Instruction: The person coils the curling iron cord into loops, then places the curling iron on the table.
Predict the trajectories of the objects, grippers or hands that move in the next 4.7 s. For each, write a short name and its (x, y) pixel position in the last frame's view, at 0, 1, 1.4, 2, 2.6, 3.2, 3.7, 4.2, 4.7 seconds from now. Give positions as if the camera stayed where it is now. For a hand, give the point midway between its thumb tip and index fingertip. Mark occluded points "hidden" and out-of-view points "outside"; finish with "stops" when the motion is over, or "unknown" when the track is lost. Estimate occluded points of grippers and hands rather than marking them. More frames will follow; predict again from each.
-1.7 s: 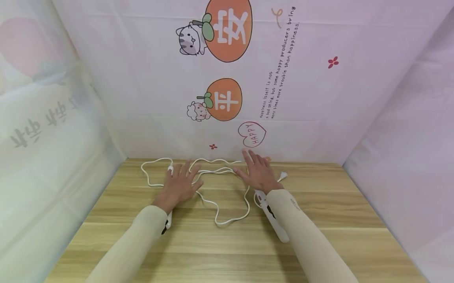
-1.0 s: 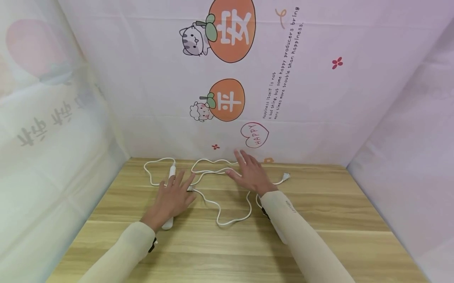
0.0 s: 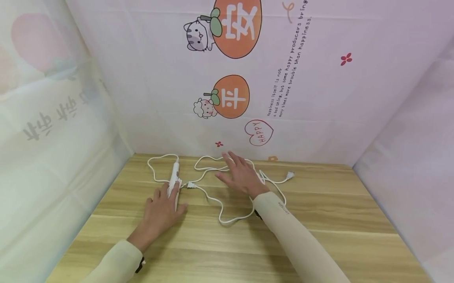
white curling iron with cord: (172, 191) (171, 193) (168, 191) (167, 191) (170, 201) (170, 205) (172, 202) (172, 199) (176, 200)
left hand: (186, 193) (172, 200) (164, 204) (159, 203) (161, 208) (160, 212) (160, 207) (159, 203) (167, 203)
right hand: (224, 163) (215, 167) (212, 170) (207, 176) (204, 181) (213, 190) (217, 190) (220, 190) (225, 192)

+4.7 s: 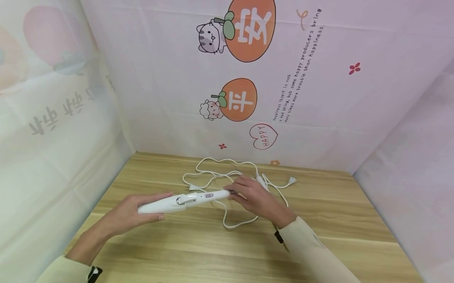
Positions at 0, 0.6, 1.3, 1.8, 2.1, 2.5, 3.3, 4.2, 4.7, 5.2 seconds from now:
white curling iron with cord: (183, 202) (182, 201) (181, 182) (173, 175) (179, 188) (181, 206) (188, 200) (182, 188) (188, 216) (191, 211)
left hand: (172, 205) (168, 204) (164, 191) (159, 185) (167, 193) (171, 208) (173, 205) (167, 196) (173, 218) (175, 214)
right hand: (231, 195) (236, 190) (235, 177) (235, 181) (230, 189) (229, 198) (236, 203) (241, 199) (239, 197) (240, 210)

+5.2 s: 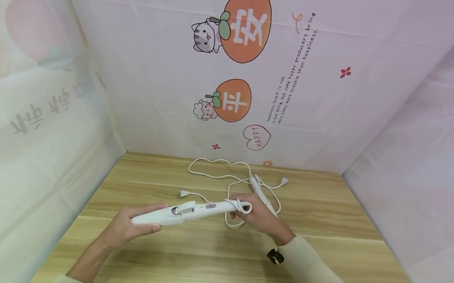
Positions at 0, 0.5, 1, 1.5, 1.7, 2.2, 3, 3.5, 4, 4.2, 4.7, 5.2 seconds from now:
white curling iron with cord: (184, 213) (174, 188) (178, 212) (181, 224) (182, 219) (179, 203) (173, 207) (176, 226) (178, 210) (179, 205) (171, 196) (171, 198)
left hand: (168, 216) (158, 198) (163, 215) (162, 224) (164, 221) (162, 210) (158, 213) (158, 227) (160, 214) (161, 210) (153, 204) (155, 207)
right hand: (235, 211) (231, 207) (231, 205) (229, 209) (232, 219) (227, 211) (231, 210) (231, 197) (226, 210) (223, 211) (227, 215) (227, 212)

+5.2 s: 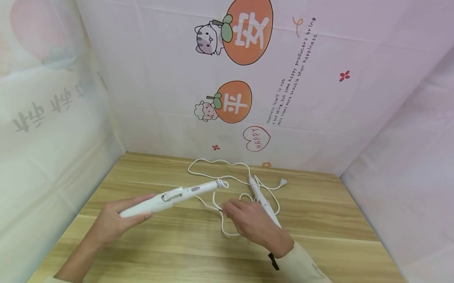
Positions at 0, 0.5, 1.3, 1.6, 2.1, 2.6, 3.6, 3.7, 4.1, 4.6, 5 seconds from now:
white curling iron with cord: (172, 197) (178, 223) (181, 201) (176, 194) (177, 203) (178, 225) (183, 197) (182, 194) (177, 193) (180, 221) (180, 219)
left hand: (156, 206) (161, 224) (165, 209) (159, 203) (162, 209) (161, 226) (168, 204) (166, 203) (162, 201) (165, 222) (162, 221)
right hand: (228, 212) (224, 206) (222, 211) (223, 209) (229, 203) (222, 210) (223, 205) (223, 206) (226, 202) (224, 204) (221, 204)

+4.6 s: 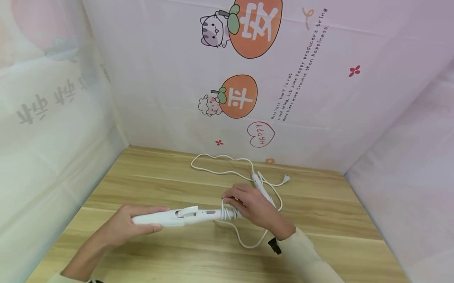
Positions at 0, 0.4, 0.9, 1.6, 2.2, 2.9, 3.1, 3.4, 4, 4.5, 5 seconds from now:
white curling iron with cord: (184, 217) (184, 215) (185, 195) (191, 185) (189, 182) (192, 188) (194, 189) (194, 186) (195, 166) (201, 153) (205, 145)
left hand: (169, 218) (165, 217) (169, 201) (177, 194) (176, 189) (178, 190) (178, 190) (178, 186) (182, 169) (188, 156) (193, 147)
right hand: (228, 201) (225, 201) (223, 191) (225, 189) (229, 183) (229, 179) (229, 178) (230, 170) (232, 148) (235, 150) (231, 148)

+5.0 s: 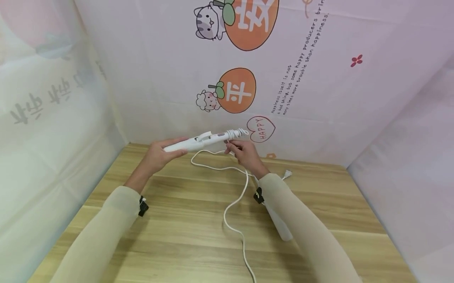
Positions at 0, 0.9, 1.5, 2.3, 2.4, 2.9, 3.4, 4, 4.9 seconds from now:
white curling iron with cord: (203, 141) (194, 131) (185, 160) (185, 157) (185, 155) (186, 152) (179, 153) (179, 177) (182, 171)
left hand: (191, 144) (182, 137) (173, 159) (170, 161) (171, 158) (173, 156) (166, 157) (164, 177) (165, 172)
right hand: (230, 144) (230, 136) (220, 150) (219, 154) (219, 153) (215, 157) (216, 159) (214, 168) (215, 172)

